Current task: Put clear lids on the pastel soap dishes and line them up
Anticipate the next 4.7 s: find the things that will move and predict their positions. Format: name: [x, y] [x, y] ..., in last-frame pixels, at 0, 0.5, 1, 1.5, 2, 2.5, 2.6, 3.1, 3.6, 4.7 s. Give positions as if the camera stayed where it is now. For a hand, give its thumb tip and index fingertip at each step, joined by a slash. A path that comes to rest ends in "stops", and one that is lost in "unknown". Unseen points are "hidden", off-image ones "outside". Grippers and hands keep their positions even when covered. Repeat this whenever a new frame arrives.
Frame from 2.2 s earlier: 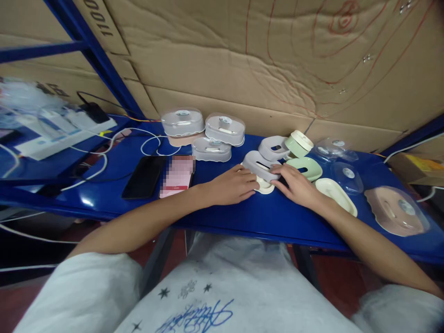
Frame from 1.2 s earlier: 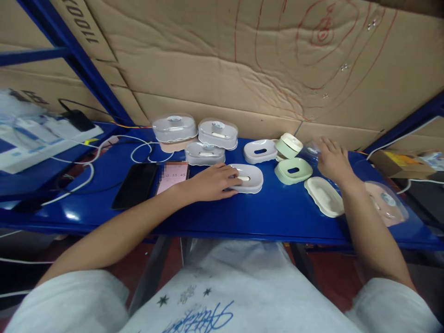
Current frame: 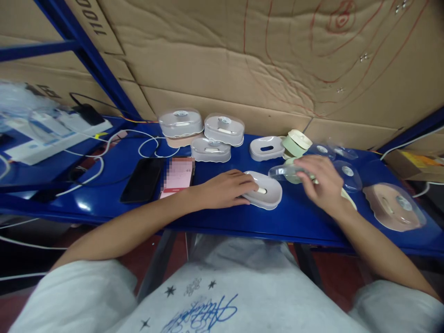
lavender slotted soap dish: [263, 191] [260, 189] [260, 188] [260, 185] [257, 184] [256, 183] [255, 183] [233, 120] [221, 112] [203, 110]
clear oval lid: [287, 171] [264, 169] [260, 180] [259, 178] [257, 177] [256, 176] [255, 177] [233, 109] [221, 102] [204, 101]
left hand: [249, 202]/[256, 192] [248, 199]/[263, 177] [246, 193]/[259, 174] [247, 190]/[262, 173] [247, 190]/[257, 176] [246, 189]/[255, 177] [245, 192]/[256, 176] [232, 137]/[227, 109] [219, 122]/[217, 98] [204, 111]/[204, 84]
right hand: [296, 174]/[289, 165] [279, 181]/[270, 164] [270, 203]/[263, 180] [268, 198]/[260, 175] [270, 196]/[261, 175] [268, 196]/[259, 175] [267, 197]/[258, 176] [302, 165]/[302, 141] [302, 165]/[297, 150] [298, 166]/[292, 159]

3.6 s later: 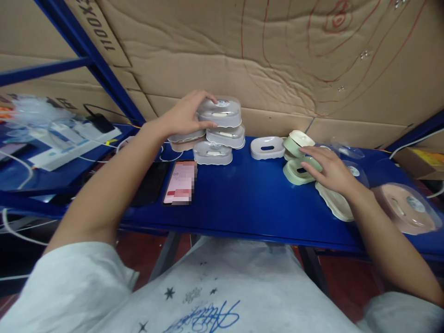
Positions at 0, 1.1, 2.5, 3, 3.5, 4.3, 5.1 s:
lavender slotted soap dish: [220, 116] [203, 115] stops
clear oval lid: [220, 106] [203, 106] stops
green slotted soap dish: [300, 171] [299, 173] [253, 180] [258, 184] [253, 145] [260, 187] [258, 185]
green slotted soap dish: [296, 147] [296, 147] [281, 165] [308, 168] stops
cream soap dish base: [302, 138] [302, 138] [302, 138] [316, 165] [286, 169] [263, 207] [261, 200]
clear oval lid: [354, 173] [354, 173] [354, 173] [354, 173] [354, 173] [354, 173] [349, 161]
left hand: [218, 126]/[217, 102] [204, 115]/[203, 90] [240, 195]/[242, 191] [244, 195]/[254, 193] [244, 169]/[245, 157] [245, 203]/[251, 197] [247, 200]/[249, 193]
right hand: [303, 165]/[297, 151] [299, 167]/[293, 160] [289, 173]/[280, 166] [321, 167]/[314, 162] [294, 173]/[286, 166] [282, 186]/[274, 173] [329, 148]/[328, 145]

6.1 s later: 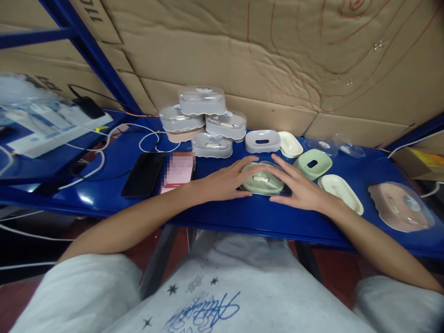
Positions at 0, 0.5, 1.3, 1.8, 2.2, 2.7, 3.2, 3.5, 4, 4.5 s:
green slotted soap dish: [263, 181] [259, 186] [252, 164] [253, 159] [252, 154] stops
green slotted soap dish: [313, 164] [313, 164] [313, 164] [313, 164] [313, 164] [313, 164] [313, 164] [299, 166] [280, 175] [261, 181]
cream soap dish base: [341, 193] [341, 193] [341, 193] [341, 193] [341, 193] [341, 193] [304, 201] [286, 199] [259, 188] [257, 196]
clear oval lid: [263, 173] [260, 176] [252, 156] [252, 151] [252, 146] stops
left hand: [250, 193]/[268, 167] [252, 190]/[265, 166] [245, 172]/[253, 163] [246, 174]/[252, 163] [246, 176]/[254, 163] [248, 176]/[256, 165] [253, 195]/[268, 185] [253, 205]/[274, 202] [254, 199]/[268, 183] [252, 198]/[256, 179]
right hand: [271, 198]/[265, 168] [267, 197]/[257, 173] [272, 181]/[262, 166] [279, 174]/[270, 155] [345, 139]/[340, 136] [335, 159]/[341, 165] [297, 193]/[291, 189] [305, 174]/[300, 168] [283, 188]/[277, 183] [265, 198]/[254, 185]

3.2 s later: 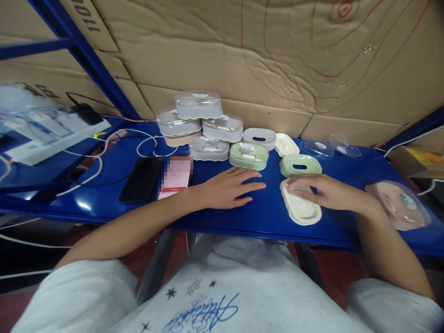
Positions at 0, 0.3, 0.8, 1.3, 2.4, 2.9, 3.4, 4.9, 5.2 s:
green slotted soap dish: [300, 166] [296, 167] [276, 176] [258, 182] [251, 178] [252, 179] [257, 184] stops
cream soap dish base: [300, 202] [282, 201] [256, 190] [254, 198] hidden hidden hidden hidden hidden
cream soap dish base: [287, 145] [287, 145] [287, 145] [287, 145] [286, 145] [298, 174] stops
clear oval lid: [317, 148] [317, 148] [317, 148] [317, 148] [317, 148] [314, 148] hidden [254, 177] [254, 176]
left hand: [251, 197]/[266, 187] [251, 207]/[272, 203] [252, 201]/[266, 185] [250, 200]/[254, 181] [236, 198]/[253, 183] [241, 199]/[254, 185] [240, 197]/[255, 189] [248, 196]/[257, 167] [247, 197]/[257, 168]
right hand: [295, 194]/[289, 191] [303, 175]/[297, 169] [280, 189]/[274, 185] [263, 200]/[251, 187] [276, 173]/[273, 155] [305, 154]/[300, 149] unknown

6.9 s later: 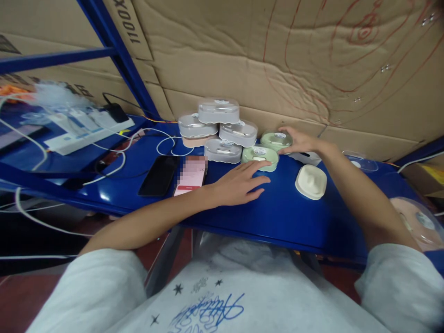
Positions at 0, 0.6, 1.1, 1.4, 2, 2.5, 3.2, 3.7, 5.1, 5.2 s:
cream soap dish base: [311, 182] [311, 182] [311, 182] [311, 182] [311, 182] [280, 190] [265, 196] hidden hidden hidden
lavender slotted soap dish: [307, 157] [307, 157] [307, 157] [307, 157] [298, 151] [307, 154] [285, 183] [270, 186] [274, 190] [274, 190]
clear oval lid: [361, 162] [361, 162] [361, 162] [361, 162] [361, 162] [361, 162] [361, 162] [361, 162] [291, 172] [287, 175]
left hand: [262, 189]/[269, 184] [260, 192]/[267, 186] [257, 193]/[268, 179] [256, 193]/[266, 182] [257, 193]/[265, 182] [264, 221]/[281, 203] [259, 204]/[276, 183] [258, 205]/[268, 185] [257, 203]/[280, 176] [258, 203]/[278, 179]
right hand: [278, 154]/[276, 130] [278, 152]/[274, 133] [281, 156]/[279, 134] [283, 153]/[280, 136] [292, 153]/[290, 140] [300, 176]/[289, 171] [286, 198]/[282, 188] [277, 201]/[265, 191] [308, 166]/[299, 167] [300, 172]/[294, 169]

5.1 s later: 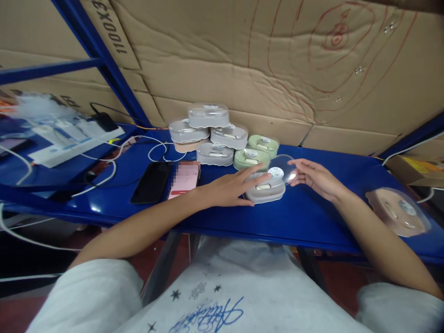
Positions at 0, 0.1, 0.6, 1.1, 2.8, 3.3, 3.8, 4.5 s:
lavender slotted soap dish: [209, 118] [209, 118] [209, 118] [209, 118] [209, 118] [209, 118] [210, 122] [242, 148]
clear oval lid: [210, 110] [210, 110] [210, 110] [210, 110] [210, 110] [210, 110] [210, 114] [243, 141]
lavender slotted soap dish: [266, 188] [266, 189] [264, 189] [264, 188] [263, 138] stops
clear oval lid: [281, 170] [278, 173] [265, 180] [264, 181] [263, 131] stops
pink soap dish: [397, 213] [397, 213] [397, 213] [397, 213] hidden [287, 177] [285, 177] [284, 177]
clear oval lid: [404, 208] [404, 208] [404, 208] [404, 208] hidden [293, 159] [300, 155] [300, 155]
left hand: [251, 203]/[271, 175] [251, 202]/[269, 177] [253, 200]/[268, 174] [255, 200]/[267, 176] [251, 186]/[255, 177] [218, 133]/[211, 112] [210, 130]/[193, 108] [238, 164]/[233, 135]
right hand: [296, 163]/[288, 164] [289, 169]/[284, 167] [281, 187]/[271, 170] [276, 200]/[267, 173] unknown

